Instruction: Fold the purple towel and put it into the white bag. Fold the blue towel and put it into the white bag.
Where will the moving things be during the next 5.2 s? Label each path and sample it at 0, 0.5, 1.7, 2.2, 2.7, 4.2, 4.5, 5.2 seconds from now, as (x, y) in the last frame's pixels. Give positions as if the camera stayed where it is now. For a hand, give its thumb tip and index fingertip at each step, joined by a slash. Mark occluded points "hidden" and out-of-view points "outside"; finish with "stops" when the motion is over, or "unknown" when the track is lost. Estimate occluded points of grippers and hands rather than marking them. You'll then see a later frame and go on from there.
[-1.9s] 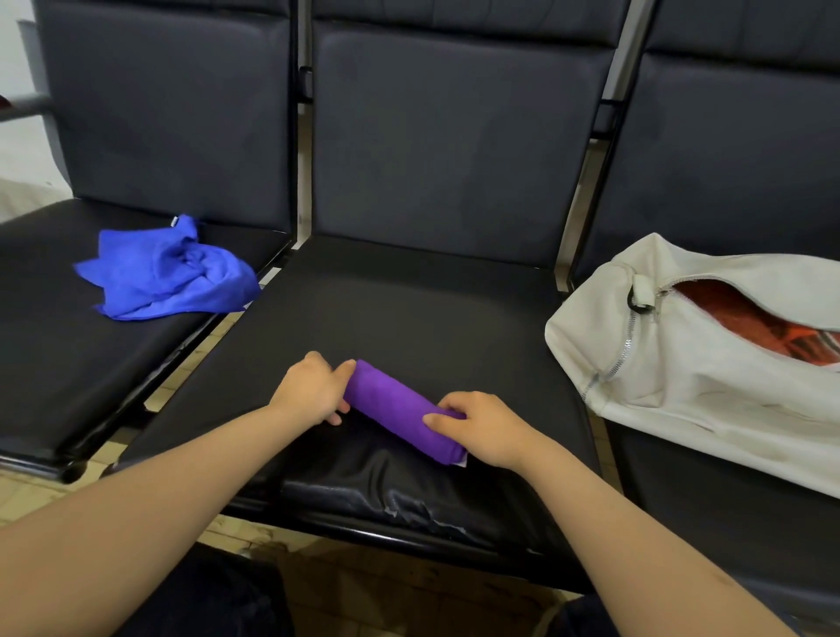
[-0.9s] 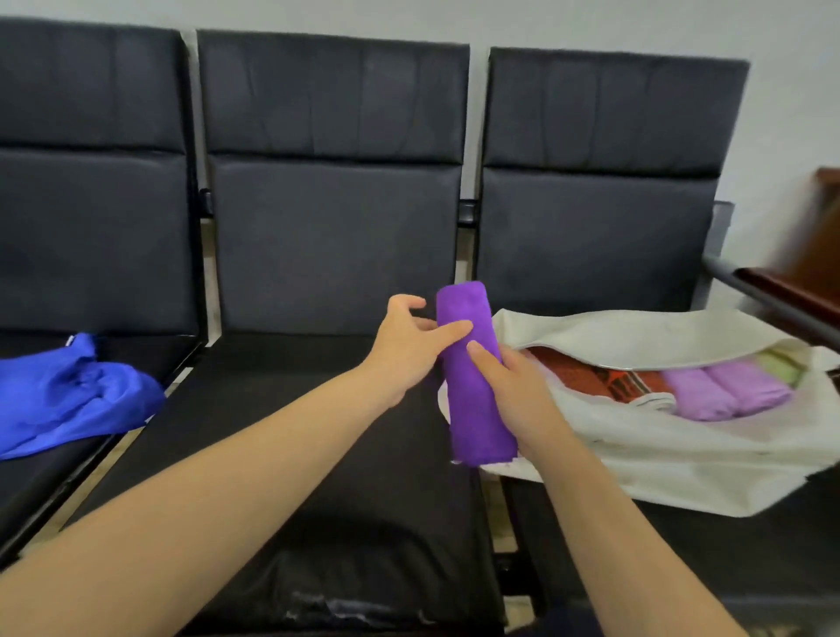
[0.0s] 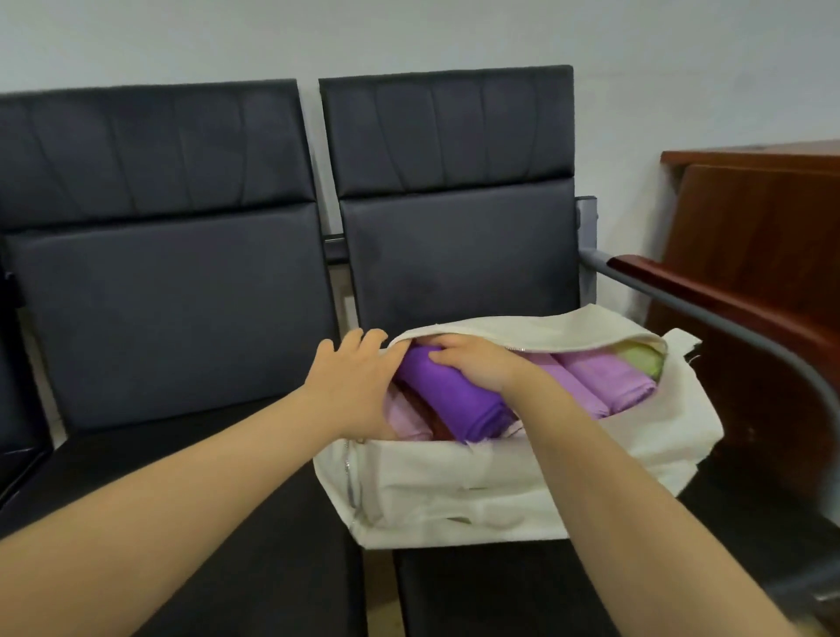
rolled dark purple towel: (454, 394) (430, 410) (439, 401) stops
blue towel: outside outside outside outside outside (214, 498) (258, 550) (246, 485)
left hand: (420, 434)/(406, 333) (420, 427)/(411, 330) (51, 484)/(37, 444) outside outside outside (90, 594)/(75, 606) outside
right hand: (430, 351)/(413, 339) (407, 369)/(397, 351) (38, 473)/(48, 481) outside outside (69, 452)/(73, 460) (180, 502)/(148, 515) (254, 423)/(253, 413)

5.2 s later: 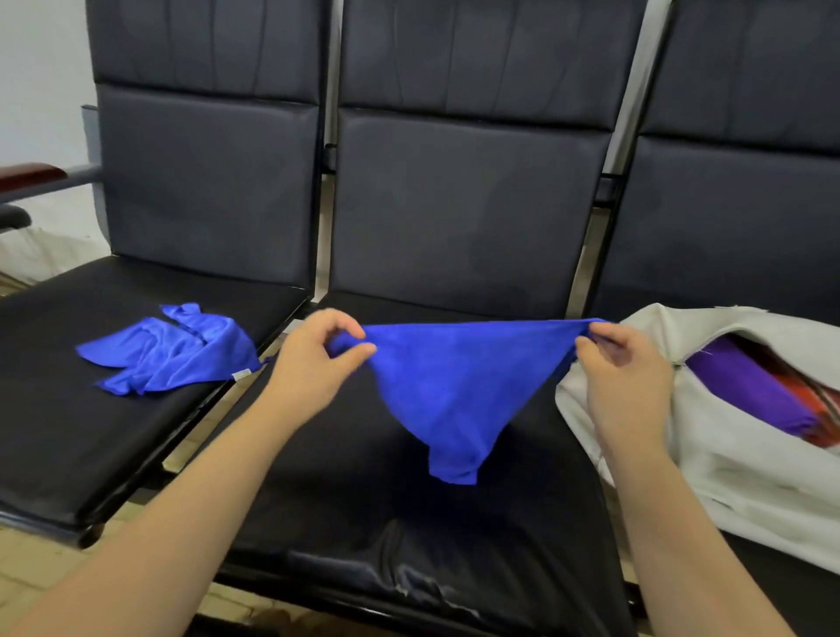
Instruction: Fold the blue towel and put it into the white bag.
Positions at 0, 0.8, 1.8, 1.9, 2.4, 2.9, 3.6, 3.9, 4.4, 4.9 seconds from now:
blue towel: (459, 384) (453, 425) (462, 403) (463, 383) (460, 389) (438, 395) (449, 443) (446, 465) (447, 454) (451, 455)
left hand: (370, 345)/(364, 332) (389, 324)/(399, 330) (440, 362)/(448, 343) (428, 310)/(435, 308) (378, 225)/(387, 249) (390, 243)/(385, 258) (362, 505)/(363, 508) (372, 599)/(398, 525) (388, 570)/(403, 506) (397, 506)/(403, 510)
right hand: (582, 335)/(584, 326) (536, 327)/(544, 357) (530, 310)/(512, 300) (544, 297)/(534, 286) (551, 269)/(545, 265) (518, 297)/(527, 297) (507, 539)/(509, 528) (508, 566)/(503, 546) (504, 536)/(515, 522) (522, 569)/(520, 548)

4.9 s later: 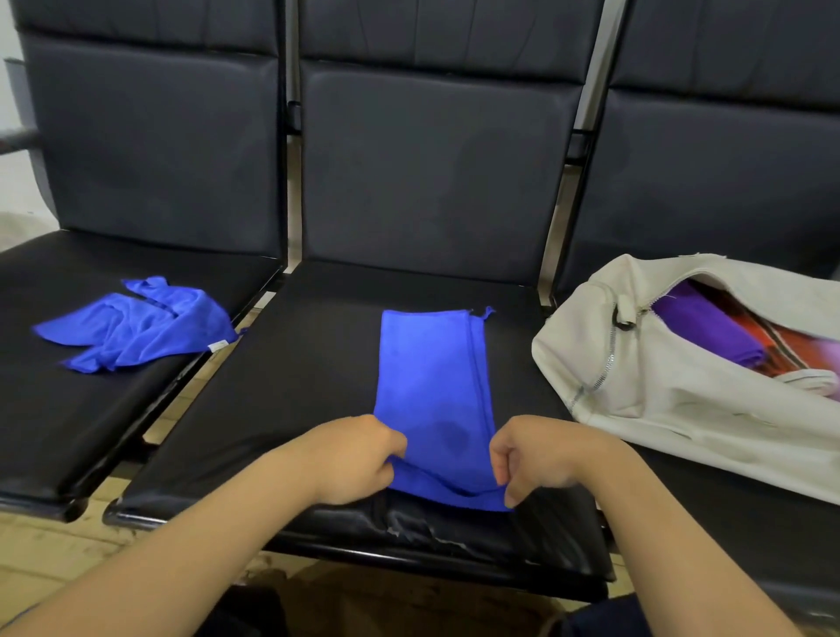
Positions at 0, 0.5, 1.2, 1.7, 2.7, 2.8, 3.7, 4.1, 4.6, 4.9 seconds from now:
blue towel: (434, 407) (432, 398) (430, 387) (426, 405) (414, 407) (414, 407) (411, 418) (412, 416) (412, 434) (416, 432)
left hand: (385, 457)/(391, 461) (378, 425)/(376, 421) (376, 431)/(374, 440) (387, 422)/(372, 415) (360, 423)/(364, 426) (361, 422)/(362, 419) (358, 407)/(351, 420) (368, 438)/(375, 434) (374, 409)/(358, 407) (389, 416)/(390, 409)
right hand: (504, 503)/(502, 484) (491, 438)/(486, 443) (475, 445)/(474, 451) (472, 434)/(481, 425) (464, 428)/(463, 436) (463, 423)/(464, 424) (460, 422)/(455, 418) (432, 450)/(438, 428) (453, 418)/(462, 425) (426, 442)/(443, 423)

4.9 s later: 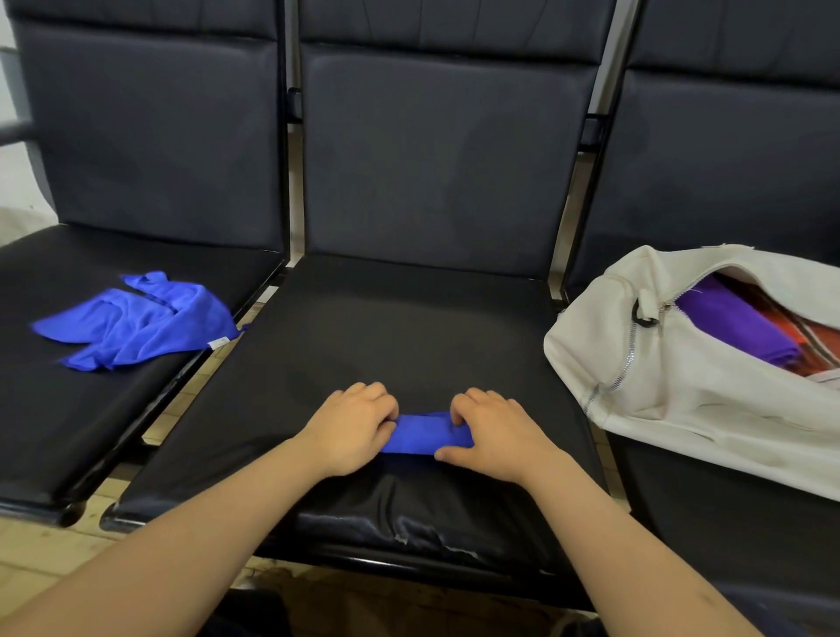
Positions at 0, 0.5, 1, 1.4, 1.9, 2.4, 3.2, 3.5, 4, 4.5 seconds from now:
blue towel: (424, 433) (419, 413) (417, 379) (554, 325) outside (818, 309) (806, 315) stops
blue towel: (139, 322) (139, 322) (139, 322) (139, 322) (139, 322) (139, 322) (139, 322) (139, 322) (139, 322) (37, 321)
left hand: (396, 416)/(397, 409) (381, 379)/(359, 350) (409, 348)/(420, 367) (534, 289)/(513, 284) (743, 309)/(729, 309) (748, 239)/(765, 227) (738, 238)/(732, 231) (507, 236)/(496, 234) (163, 358)/(152, 346) (149, 318)/(125, 328)
right hand: (435, 443)/(452, 423) (438, 387)/(459, 419) (432, 375)/(431, 391) (549, 304)/(532, 319) outside (788, 275)/(766, 256) (750, 250)/(741, 264) (515, 250)/(520, 252) (208, 361)/(202, 353) (197, 320)/(188, 314)

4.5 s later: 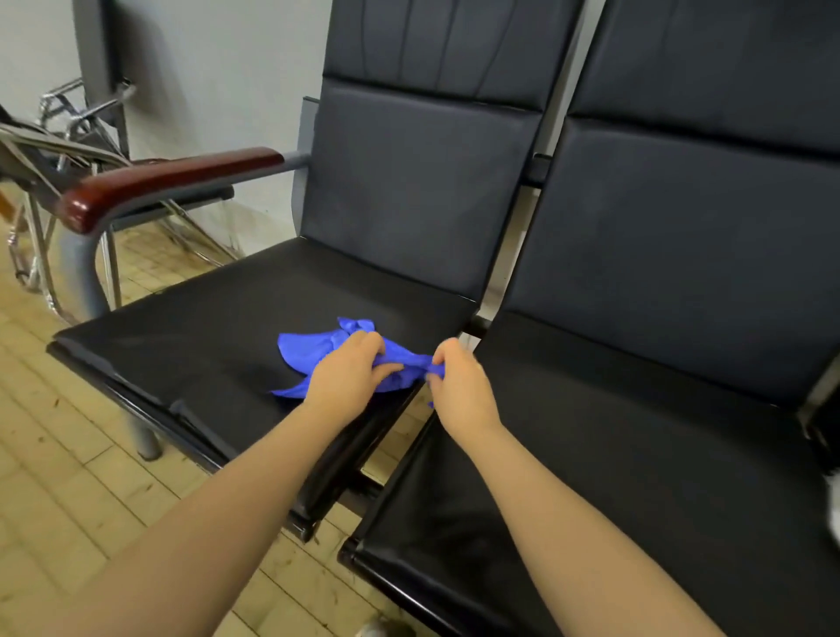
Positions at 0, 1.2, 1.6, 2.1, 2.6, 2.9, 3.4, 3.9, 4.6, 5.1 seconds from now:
blue towel: (352, 359) outside outside outside outside outside outside outside (805, 633) (738, 595)
left hand: (396, 358)/(374, 362) (668, 309)/(673, 304) (808, 486)/(839, 446) (787, 479)/(795, 477) (680, 423)/(705, 421) (753, 289)/(773, 277) (767, 273)/(782, 268) (745, 271)/(763, 258) (594, 590)/(598, 596) (567, 559)/(566, 556)
right hand: (436, 372)/(431, 364) outside outside (810, 504)/outside outside outside outside outside outside outside

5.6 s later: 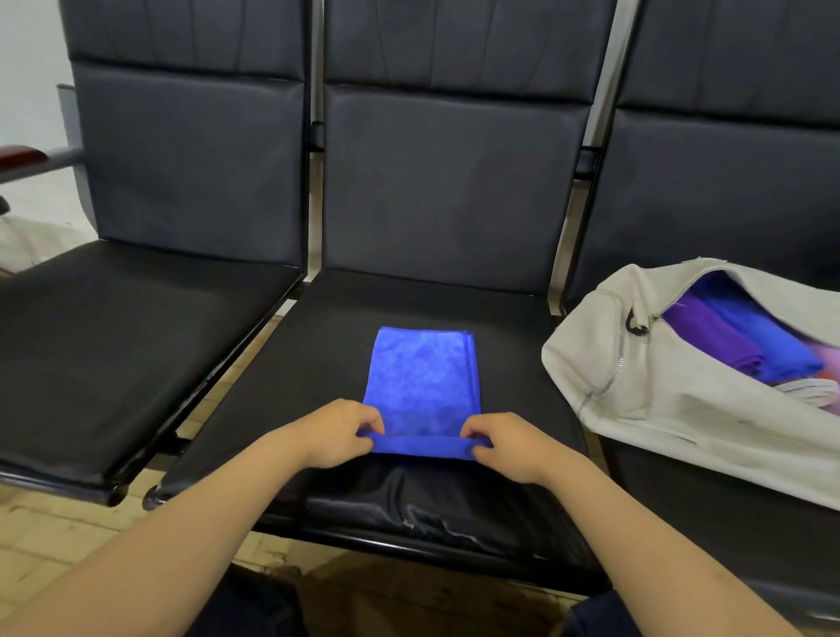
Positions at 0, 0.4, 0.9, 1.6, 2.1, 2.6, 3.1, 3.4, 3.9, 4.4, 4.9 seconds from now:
blue towel: (423, 394) (424, 409) (424, 400) (428, 414) (436, 429) (436, 422) (431, 438) (429, 432) (414, 386) (497, 363) outside
left hand: (370, 440)/(378, 442) (373, 426)/(370, 414) (365, 430)/(376, 428) (376, 444)/(385, 426) (387, 417)/(383, 397) (395, 412)/(404, 398) (392, 411)/(403, 414) (396, 434)/(400, 404) (413, 361)/(425, 383) (502, 325)/(513, 332) (715, 294)/(716, 299)
right hand: (471, 449)/(463, 447) (472, 437)/(487, 429) (473, 436)/(466, 431) (461, 460)/(459, 433) (482, 421)/(482, 415) (469, 434)/(472, 415) (465, 418)/(462, 419) (455, 446)/(466, 430) (417, 441)/(440, 425) (501, 332)/(484, 340) outside/(823, 270)

